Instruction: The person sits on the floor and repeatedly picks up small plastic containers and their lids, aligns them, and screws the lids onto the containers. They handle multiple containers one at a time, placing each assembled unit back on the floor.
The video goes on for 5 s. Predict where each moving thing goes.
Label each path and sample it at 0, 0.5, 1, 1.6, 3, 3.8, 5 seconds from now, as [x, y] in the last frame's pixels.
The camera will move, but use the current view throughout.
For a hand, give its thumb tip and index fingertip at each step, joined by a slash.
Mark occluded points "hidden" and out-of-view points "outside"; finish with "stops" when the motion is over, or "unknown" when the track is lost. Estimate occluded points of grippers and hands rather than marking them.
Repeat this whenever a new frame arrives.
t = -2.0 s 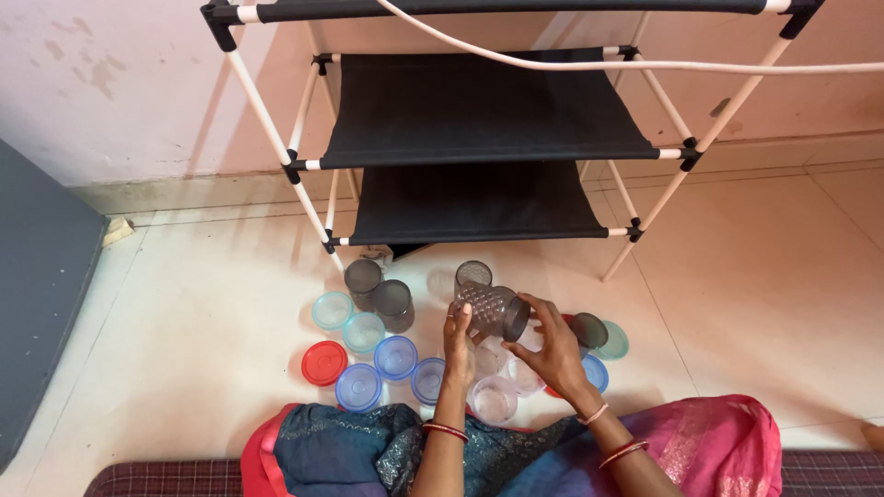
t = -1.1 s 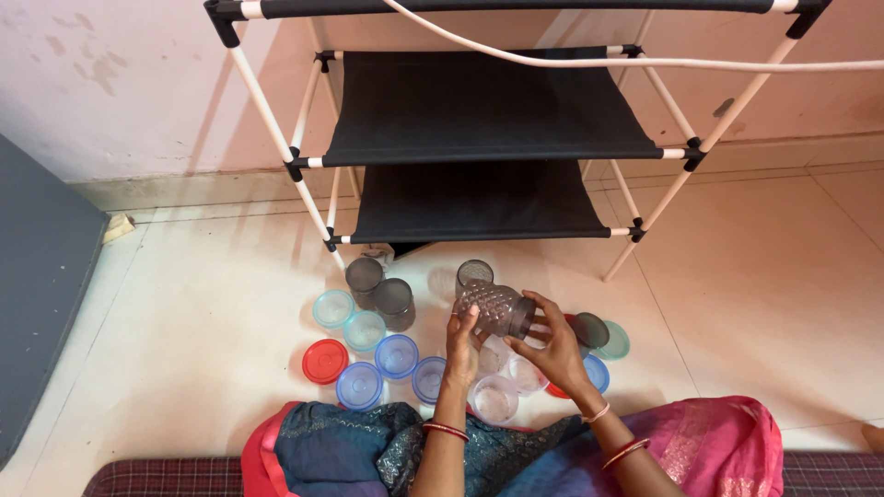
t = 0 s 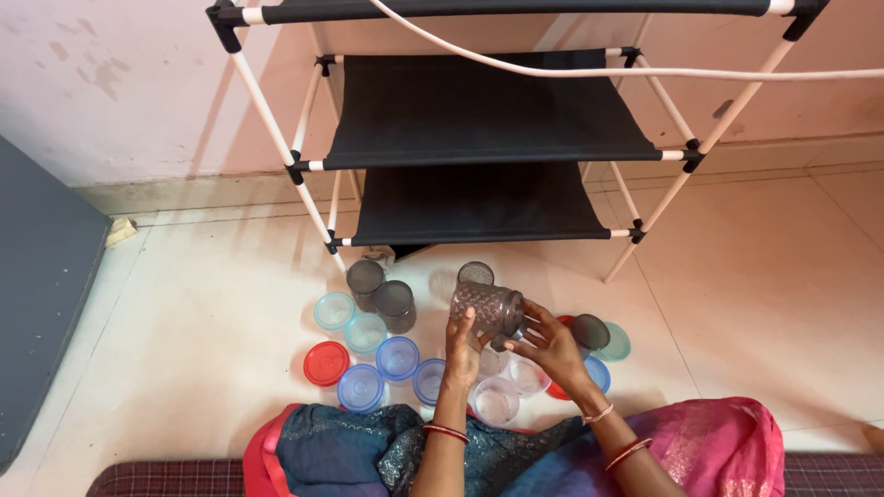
grey textured jar: [483, 306] [488, 307] [493, 312] [494, 313] [422, 277] [432, 283] [432, 283]
grey round lid: [514, 316] [532, 317] [592, 320] [572, 308] [569, 286] stops
grey textured jar: [396, 312] [396, 312] [396, 312] [396, 312] [396, 312] [443, 296] [482, 319]
grey round lid: [394, 298] [394, 298] [394, 298] [394, 298] [394, 298] [474, 289] [513, 328]
left hand: [469, 312]/[475, 295] [472, 312]/[475, 295] [480, 314]/[477, 296] [480, 316]/[478, 297] [405, 321]/[378, 294] [426, 300]/[416, 278] [462, 306]/[469, 292]
right hand: [509, 348]/[522, 300] [519, 339]/[538, 284] [575, 320]/[596, 307] [576, 325]/[581, 314] [418, 298]/[408, 276] [461, 302]/[472, 262] [500, 355]/[501, 299]

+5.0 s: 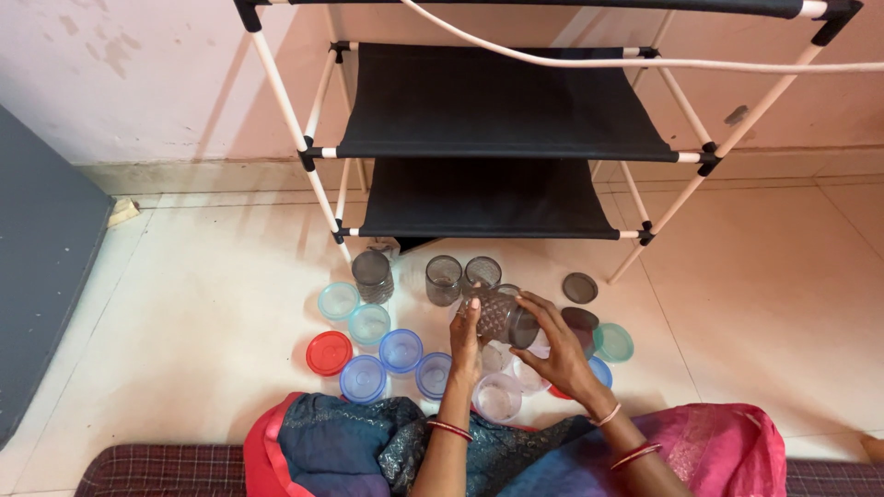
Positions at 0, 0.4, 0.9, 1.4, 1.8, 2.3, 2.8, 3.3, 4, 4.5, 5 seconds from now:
grey textured jar: [490, 316] [496, 317] [496, 319] [498, 317] [500, 314] [504, 310] [499, 313] [501, 317] [502, 315] [512, 312] [511, 311]
grey round lid: [524, 327] [525, 325] [526, 330] [531, 330] [533, 327] [537, 320] [531, 327] [531, 330] [533, 321] [581, 316] [579, 318]
left hand: [474, 302]/[479, 288] [475, 302]/[480, 286] [478, 303]/[483, 289] [473, 306]/[484, 287] [470, 303]/[489, 292] [486, 314]/[485, 287] [487, 309]/[494, 294] [487, 309]/[497, 299] [477, 307]/[498, 303] [496, 313]/[499, 298] [496, 311]/[498, 297]
right hand: [512, 354]/[516, 298] [514, 357]/[526, 293] [514, 351]/[519, 304] [517, 352]/[527, 302] [517, 349]/[533, 297] [519, 345]/[538, 295] [520, 350]/[526, 299] [527, 354]/[526, 301] [530, 352]/[538, 294] [569, 330]/[597, 291] [580, 318]/[597, 292]

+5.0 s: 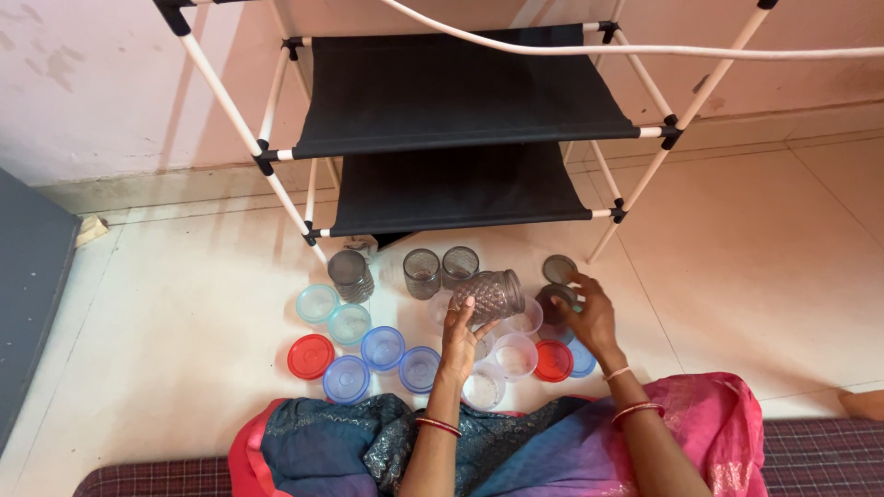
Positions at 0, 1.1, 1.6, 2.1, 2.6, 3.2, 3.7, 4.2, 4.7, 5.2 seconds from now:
grey textured jar: [489, 298] [395, 293] [395, 302] stops
clear plastic container: [420, 373] [420, 373] [420, 373] [413, 378] [426, 312] [477, 286] [470, 296] stops
blue round lid: [420, 369] [420, 369] [420, 369] [413, 374] [450, 305] [502, 287] [494, 300] [492, 303] stops
left hand: [469, 300]/[473, 285] [365, 298]/[354, 276] [375, 310]/[361, 283] [388, 315]/[376, 285] [403, 302]/[395, 277] [461, 281]/[461, 256] [451, 287]/[456, 267] [451, 292]/[455, 269] stops
right hand: [555, 299]/[571, 272] [407, 307]/[395, 302] [396, 321]/[389, 308] [408, 398]/[401, 354] [436, 330]/[451, 290] [485, 313]/[499, 265] [476, 329]/[493, 274] [473, 332]/[490, 274] [478, 327]/[498, 278] [477, 334]/[492, 279]

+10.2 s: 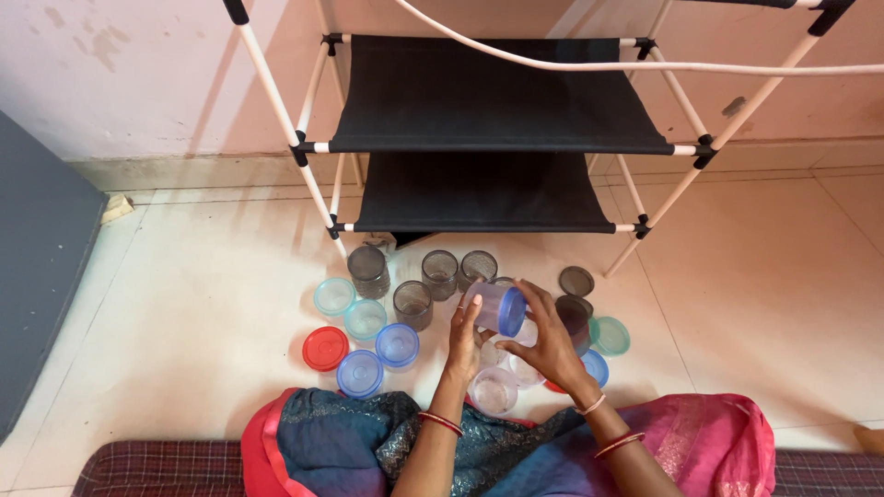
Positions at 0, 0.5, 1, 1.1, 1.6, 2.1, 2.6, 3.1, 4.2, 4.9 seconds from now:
clear plastic container: [488, 305] [493, 310] [499, 306] [495, 312] [497, 314] [517, 315] [519, 316] [505, 309] [433, 341] [441, 346]
blue round lid: [511, 312] [519, 311] [524, 310] [520, 317] [523, 319] [561, 309] [584, 329] [618, 374] stops
clear plastic container: [396, 351] [396, 351] [396, 351] [396, 351] [396, 351] [396, 351] [396, 351] [396, 351] [399, 344] [406, 329]
blue round lid: [396, 344] [396, 344] [396, 344] [396, 344] [396, 344] [396, 344] [396, 344] [396, 344] [399, 337] [405, 323]
left hand: [476, 298]/[481, 279] [471, 300]/[483, 284] [485, 308]/[487, 281] [479, 301]/[489, 286] [479, 301]/[497, 294] [500, 310]/[507, 297] [503, 310]/[509, 298] [495, 309]/[492, 291] [409, 357]/[397, 310] [412, 347]/[406, 299]
right hand: [498, 346]/[517, 281] [504, 336]/[521, 284] [509, 336]/[525, 285] [511, 343]/[516, 291] [516, 346]/[520, 293] [546, 332]/[564, 284] [575, 322]/[604, 286] [536, 314]/[533, 308] [451, 357]/[443, 352] [448, 353]/[445, 346]

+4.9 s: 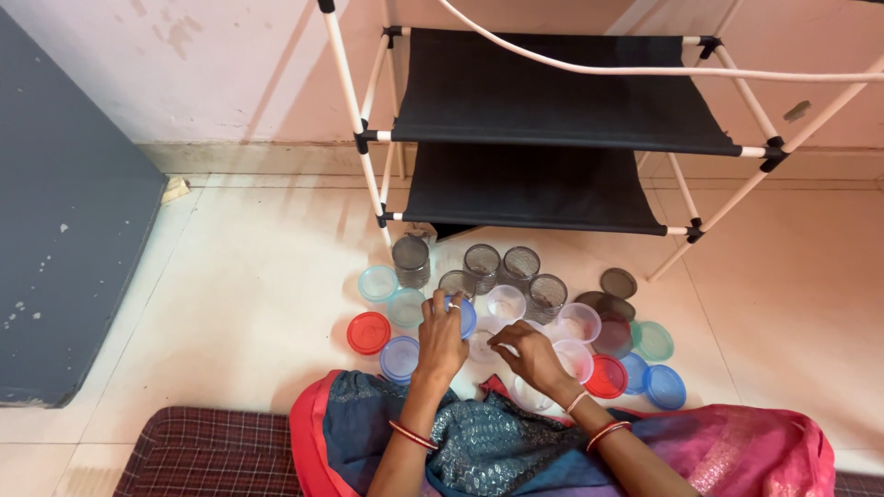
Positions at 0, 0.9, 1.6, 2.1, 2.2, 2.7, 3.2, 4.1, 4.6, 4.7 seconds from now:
clear plastic container: [461, 323] [566, 297] [556, 300] [557, 298] [552, 298] stops
blue round lid: [460, 316] [593, 288] [581, 304] [583, 306] [577, 307] stops
left hand: [462, 342]/[459, 293] [565, 297]/[548, 264] [539, 287]/[550, 274] [539, 291]/[546, 270] [534, 288]/[545, 271] [525, 288]/[537, 275] [523, 288]/[536, 276] stops
right hand: [497, 350]/[494, 343] [574, 312]/[608, 266] [564, 328]/[585, 280] [566, 323]/[586, 281] [562, 336]/[581, 282] [561, 337]/[578, 284] [557, 337]/[579, 280] [554, 340]/[584, 280] [552, 335]/[587, 278] [554, 333]/[585, 287]

